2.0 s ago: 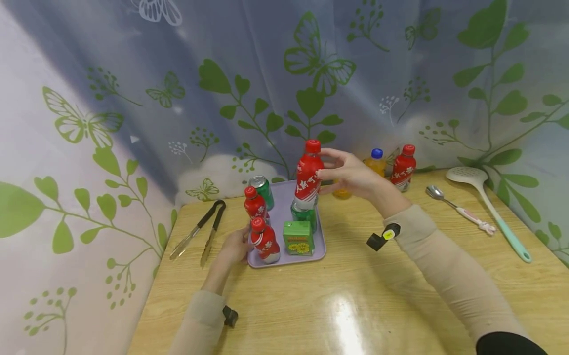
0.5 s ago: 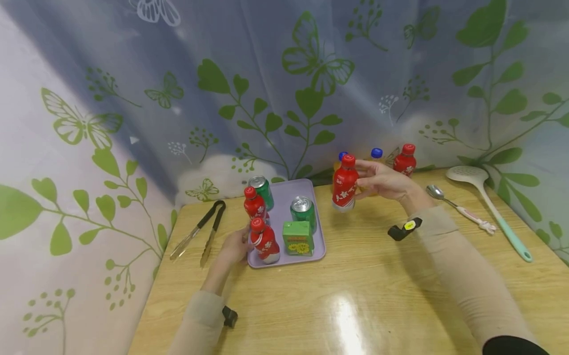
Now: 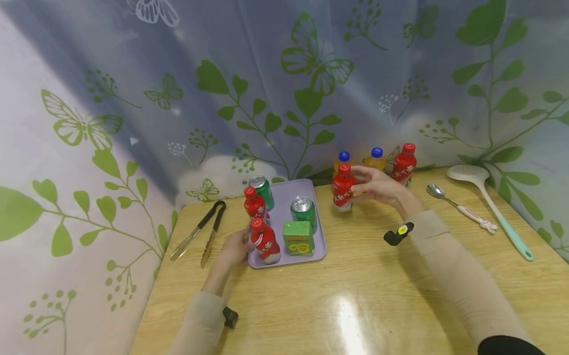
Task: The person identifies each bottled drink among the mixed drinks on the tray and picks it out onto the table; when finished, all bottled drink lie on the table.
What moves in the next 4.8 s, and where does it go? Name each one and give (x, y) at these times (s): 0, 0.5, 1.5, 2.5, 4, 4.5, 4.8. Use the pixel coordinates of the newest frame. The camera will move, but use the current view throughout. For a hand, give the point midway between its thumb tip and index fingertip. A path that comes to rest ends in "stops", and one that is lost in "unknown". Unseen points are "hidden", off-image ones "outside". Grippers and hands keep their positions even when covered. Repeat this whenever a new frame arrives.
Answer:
red drink bottle with red cap: (343, 188) (340, 194) (336, 201) stops
right hand: (344, 180) (342, 185) (345, 173) (279, 212) (263, 235) stops

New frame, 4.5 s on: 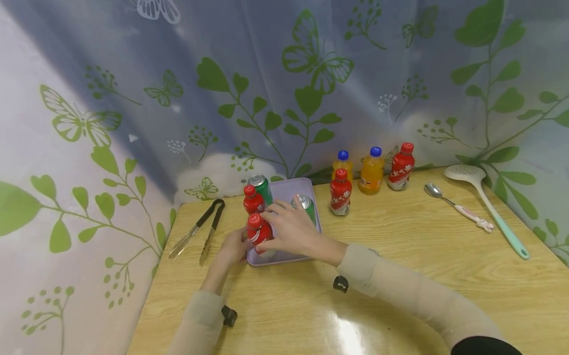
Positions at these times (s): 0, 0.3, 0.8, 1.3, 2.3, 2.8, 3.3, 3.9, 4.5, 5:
red drink bottle with red cap: (260, 235) (262, 243) (259, 228) (263, 222) (282, 206) (309, 204) (338, 190) (368, 179) (379, 177) (378, 183)
right hand: (261, 229) (261, 233) (259, 221) (260, 213) (287, 192) (310, 189) (339, 175) (368, 166) (379, 167) (379, 174)

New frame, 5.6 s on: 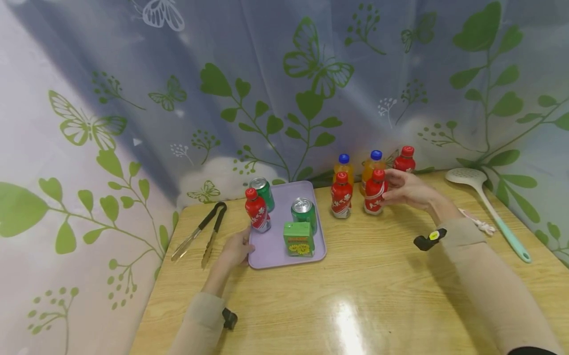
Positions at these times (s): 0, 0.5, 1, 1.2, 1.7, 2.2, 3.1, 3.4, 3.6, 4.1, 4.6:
red drink bottle with red cap: (257, 211) (257, 211) (257, 211) (257, 211) (257, 211) (257, 211) (256, 210) (255, 212) (253, 209) (254, 197) (262, 188)
right hand: (375, 184) (378, 186) (361, 151) (331, 154) (281, 182) (262, 198) (257, 205) (256, 208) (255, 205) (255, 191) (264, 180)

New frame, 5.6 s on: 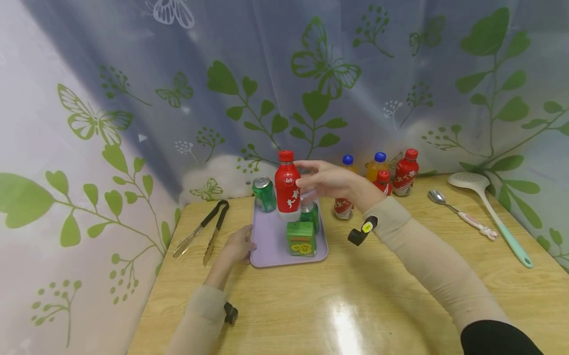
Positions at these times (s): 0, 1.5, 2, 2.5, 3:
red drink bottle with red cap: (288, 186) (385, 191) (415, 189) stops
right hand: (293, 173) (383, 180) (413, 181) (416, 181) (411, 182)

